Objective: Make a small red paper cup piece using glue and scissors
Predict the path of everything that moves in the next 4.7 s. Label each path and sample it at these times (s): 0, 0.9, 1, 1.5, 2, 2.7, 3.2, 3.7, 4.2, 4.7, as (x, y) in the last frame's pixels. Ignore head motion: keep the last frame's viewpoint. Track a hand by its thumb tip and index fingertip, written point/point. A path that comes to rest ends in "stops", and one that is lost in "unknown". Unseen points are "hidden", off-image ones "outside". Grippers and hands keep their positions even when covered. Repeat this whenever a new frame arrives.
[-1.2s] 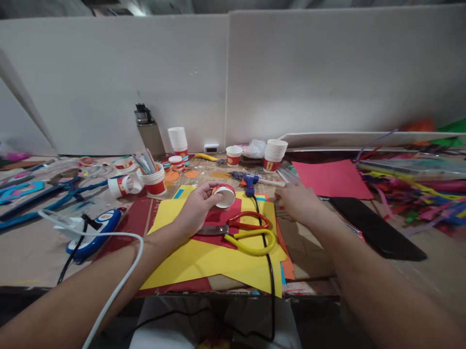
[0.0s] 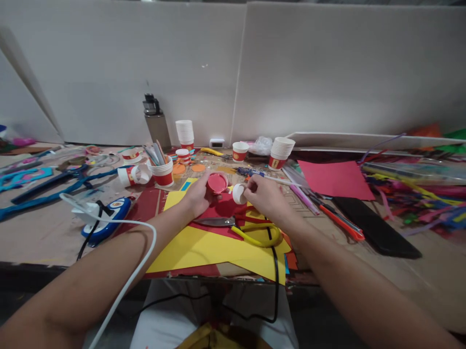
red paper-covered cup base: (217, 182) (212, 203) stops
white paper cup base: (239, 194) (236, 187) (235, 187) (228, 192) (221, 181) (215, 167) (236, 187) (237, 188) (214, 161) (214, 161)
yellow and red handled scissors: (239, 226) (239, 226) (239, 226) (239, 226) (239, 226) (253, 200) (264, 181) (269, 183) (252, 191) (251, 193)
left hand: (211, 168)/(224, 174) (222, 183)/(219, 186) (221, 176)/(221, 183) (231, 189)/(231, 187) (218, 179)/(219, 177) (212, 170)/(213, 159) (236, 192)/(240, 177) (240, 197)/(245, 178) (211, 161)/(218, 157) (215, 163)/(219, 155)
right hand: (248, 191)/(249, 192) (242, 190)/(245, 187) (241, 190)/(245, 186) (235, 185)/(239, 186) (252, 230)/(243, 220) unknown

